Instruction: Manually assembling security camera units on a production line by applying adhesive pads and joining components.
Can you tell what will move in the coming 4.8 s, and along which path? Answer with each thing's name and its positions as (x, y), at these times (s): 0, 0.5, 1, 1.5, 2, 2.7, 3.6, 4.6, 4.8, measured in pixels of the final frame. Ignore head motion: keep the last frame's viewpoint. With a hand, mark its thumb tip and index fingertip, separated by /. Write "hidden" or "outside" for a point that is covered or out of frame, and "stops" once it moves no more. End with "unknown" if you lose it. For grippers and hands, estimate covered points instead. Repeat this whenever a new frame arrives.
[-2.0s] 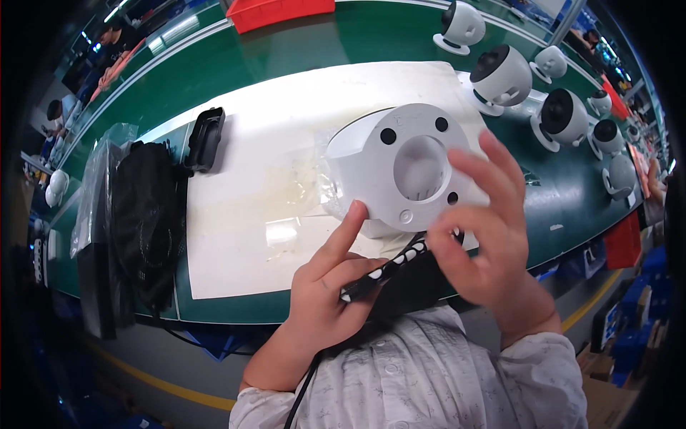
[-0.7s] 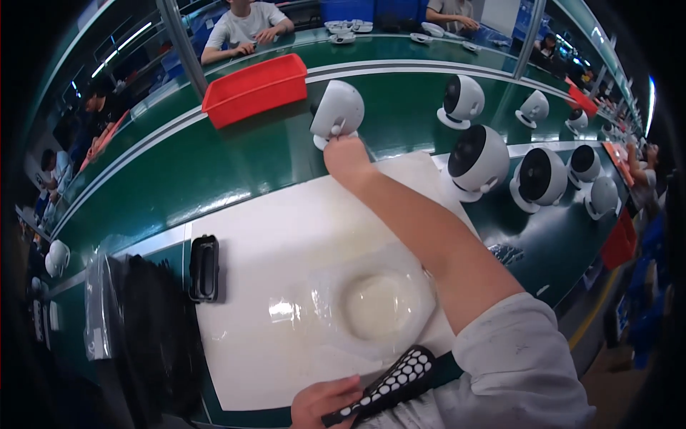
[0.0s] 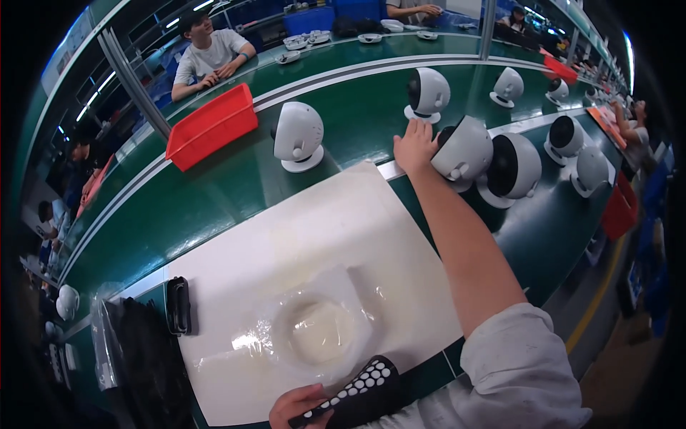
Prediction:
black adhesive pad sheet: (359, 395) (368, 388) (355, 394) (337, 400) (322, 413) (338, 417) (358, 385) stops
white security camera: (427, 93) (437, 89) (383, 165) (291, 344) (295, 345) (295, 345) (301, 334) stops
left hand: (330, 410)/(321, 400) (331, 416)/(322, 406) (332, 412)/(321, 405) (316, 409)/(304, 404) (330, 403)/(320, 402) (335, 414)/(333, 404) (330, 391)/(323, 388) stops
right hand: (393, 138)/(411, 118) (413, 116)/(419, 108) (385, 192)/(382, 174) (309, 316)/(295, 288) (345, 401)/(333, 405) (339, 424)/(304, 428) (326, 301)/(289, 233) (333, 339)/(270, 340) (322, 325)/(273, 311)

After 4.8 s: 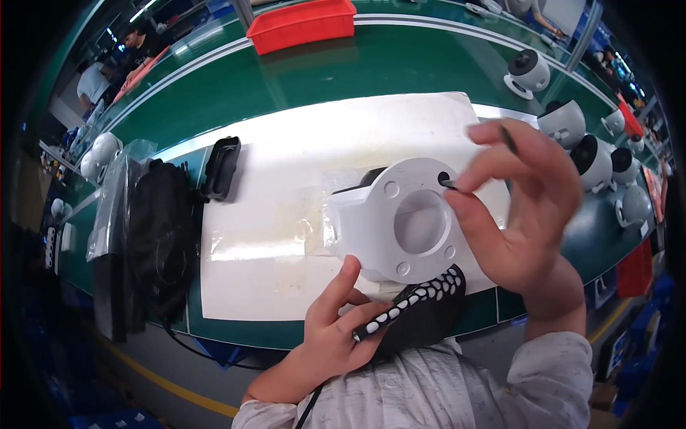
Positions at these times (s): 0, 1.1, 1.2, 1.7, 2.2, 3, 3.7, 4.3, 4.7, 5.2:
black adhesive pad sheet: (420, 308) (415, 304) (415, 306) (413, 307) (406, 312) (409, 309) (405, 312) (411, 313) (411, 311) (392, 316)
white security camera: (399, 220) (399, 214) (399, 214) (401, 215) (399, 217) (395, 216) (398, 218) (399, 219) (394, 221) (421, 162)
left hand: (378, 314)/(380, 305) (378, 310)/(379, 298) (378, 311)/(379, 299) (379, 308)/(380, 293) (383, 311)/(375, 300) (388, 311)/(375, 303) (387, 312)/(376, 303) (391, 316)/(382, 307) (391, 316)/(383, 305) (361, 337)/(357, 325)
right hand: (456, 195)/(493, 108) (454, 252)/(455, 246) (459, 247)/(461, 240) (441, 301)/(462, 251) (424, 330)/(440, 292) (420, 265)/(422, 259) (434, 272)/(425, 262) (451, 262)/(457, 195) (419, 253)/(466, 134) (463, 98)/(449, 94)

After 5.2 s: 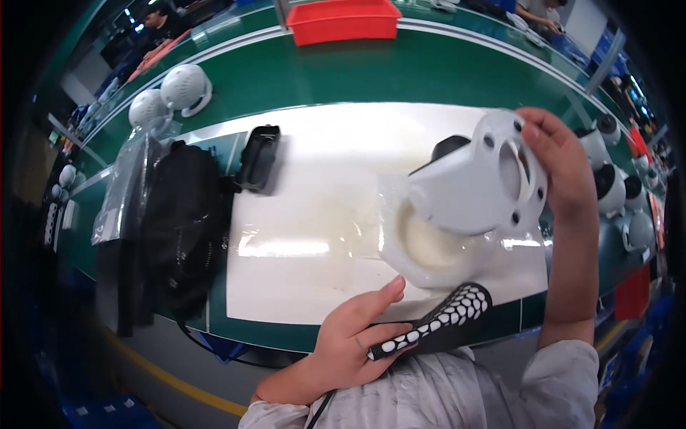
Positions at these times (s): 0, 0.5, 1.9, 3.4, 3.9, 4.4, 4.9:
black adhesive pad sheet: (439, 322) (422, 327) (429, 321) (429, 337) (456, 321) (460, 319) (463, 319)
white security camera: (479, 177) (448, 48) (584, 122) stops
white security camera: (593, 150) (593, 150) (460, 223) (465, 227) (463, 230) stops
left hand: (405, 342)/(407, 330) (387, 345)/(391, 325) (398, 334)/(384, 329) (402, 341)/(398, 332) (428, 327)/(431, 312) (423, 329)/(432, 318) (428, 330)/(437, 318)
right hand: (526, 126)/(511, 120) (427, 77)/(425, 76) (495, 200)/(485, 183) (461, 329)/(492, 323) (527, 189)/(568, 126) (518, 201)/(532, 132) (524, 191)/(587, 109)

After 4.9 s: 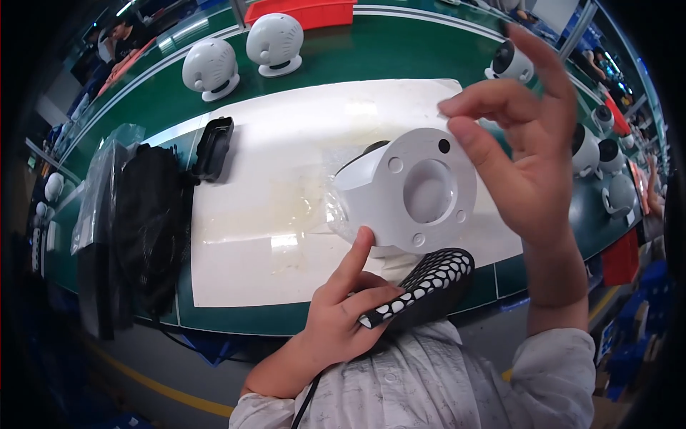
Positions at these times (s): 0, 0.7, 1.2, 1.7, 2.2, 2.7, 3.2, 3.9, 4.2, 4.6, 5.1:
black adhesive pad sheet: (427, 287) (423, 287) (424, 283) (407, 293) (416, 291) (425, 285) (395, 293) (399, 296) (396, 292) (403, 297) (387, 294)
white security camera: (405, 191) (404, 191) (405, 188) (404, 186) (403, 187) (408, 190) (473, 58) (504, 68) stops
white security camera: (274, 43) (274, 43) (274, 43) (274, 43) (274, 43) (274, 43) (274, 43) (403, 30) (416, 45) (399, 179) (400, 181)
left hand: (391, 303)/(397, 288) (392, 302)/(394, 285) (393, 296)/(386, 285) (395, 294)/(379, 281) (394, 294)/(378, 286) (399, 300)/(393, 287) (365, 316)/(360, 297) (358, 331)/(370, 301) (365, 319)/(364, 298) (375, 319)/(375, 305) (371, 300)/(352, 270)
right hand: (461, 134)/(509, 30) (456, 188)/(465, 147) (466, 229)/(468, 206) (427, 292)/(430, 272) (431, 238)/(434, 233) (475, 205)/(486, 162) (473, 65)/(475, 58) (391, 73)/(395, 58) (423, 58)/(427, 49) (427, 156)/(414, 148) (425, 287)/(437, 257)

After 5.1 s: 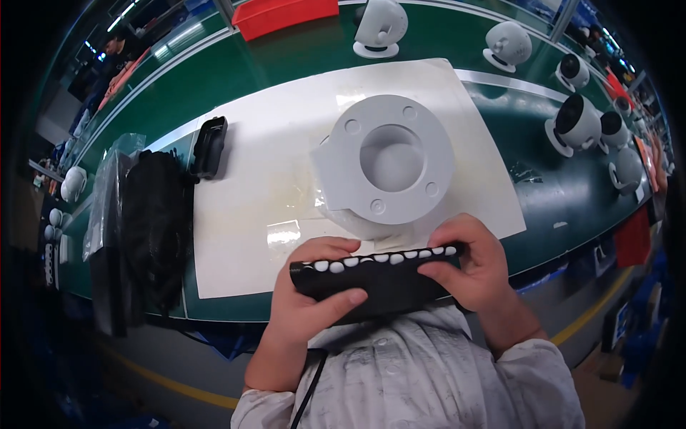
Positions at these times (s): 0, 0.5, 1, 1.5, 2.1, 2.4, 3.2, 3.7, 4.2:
black adhesive pad sheet: (381, 279) (386, 283) (390, 285) (412, 269) (419, 275) (420, 275) (416, 293) (413, 279) (424, 267)
white security camera: (386, 163) (386, 163) (386, 163) (386, 163) (397, 182) (398, 183) (389, 204) (385, 195) (389, 176)
white security camera: (379, 27) (379, 27) (379, 27) (379, 27) (379, 27) (379, 27) (486, 38) (514, 85) (519, 89)
left hand: (364, 286)/(343, 255) (358, 287)/(340, 290) (370, 296)/(353, 292) (378, 285)/(372, 274) (384, 295)/(387, 277) (383, 297)/(386, 279) (366, 315)/(375, 291) (374, 302)/(376, 286) (387, 286)/(387, 266)
right hand: (421, 271)/(431, 239) (432, 262)/(444, 242) (431, 280)/(454, 260) (462, 121)/(514, 13) (446, 133)/(458, 36) (449, 154)/(443, 98) (435, 58)/(443, 38) (463, 132)/(468, 94) (400, 145)/(376, 65)

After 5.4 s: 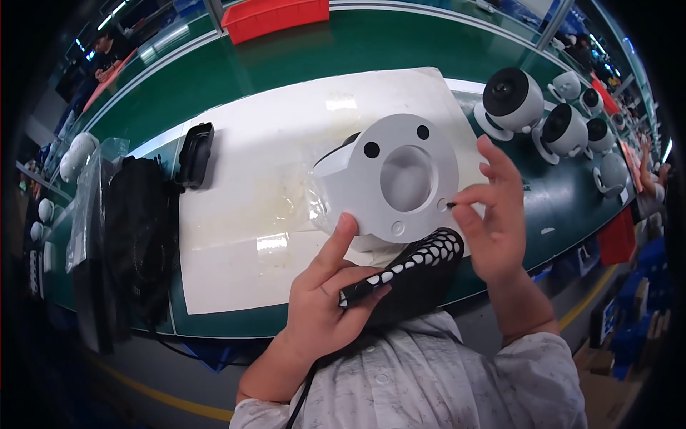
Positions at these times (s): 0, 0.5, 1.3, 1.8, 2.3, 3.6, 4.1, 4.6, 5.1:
black adhesive pad sheet: (413, 270) (407, 271) (390, 287) (395, 284) (405, 274) (405, 281) (389, 288) (376, 289) (377, 296)
white security camera: (387, 179) (385, 179) (384, 179) (385, 180) (399, 166) (419, 27) stops
white security camera: (510, 102) (510, 102) (510, 102) (510, 102) (510, 102) (510, 107) (377, 183) stops
left hand: (378, 286)/(376, 269) (376, 286)/(375, 268) (378, 283)/(380, 263) (385, 286)/(384, 265) (374, 296)/(372, 277) (373, 300)/(370, 285) (354, 302)/(341, 300) (351, 295)/(338, 283) (360, 304)/(344, 297)
right hand: (453, 212)/(455, 203) (441, 247)/(447, 207) (415, 256)/(419, 254) (428, 261)/(418, 229) (453, 144)/(443, 129) (501, 124)/(505, 115) (421, 160)/(410, 152) (417, 268)/(426, 236) (408, 284)/(409, 257)

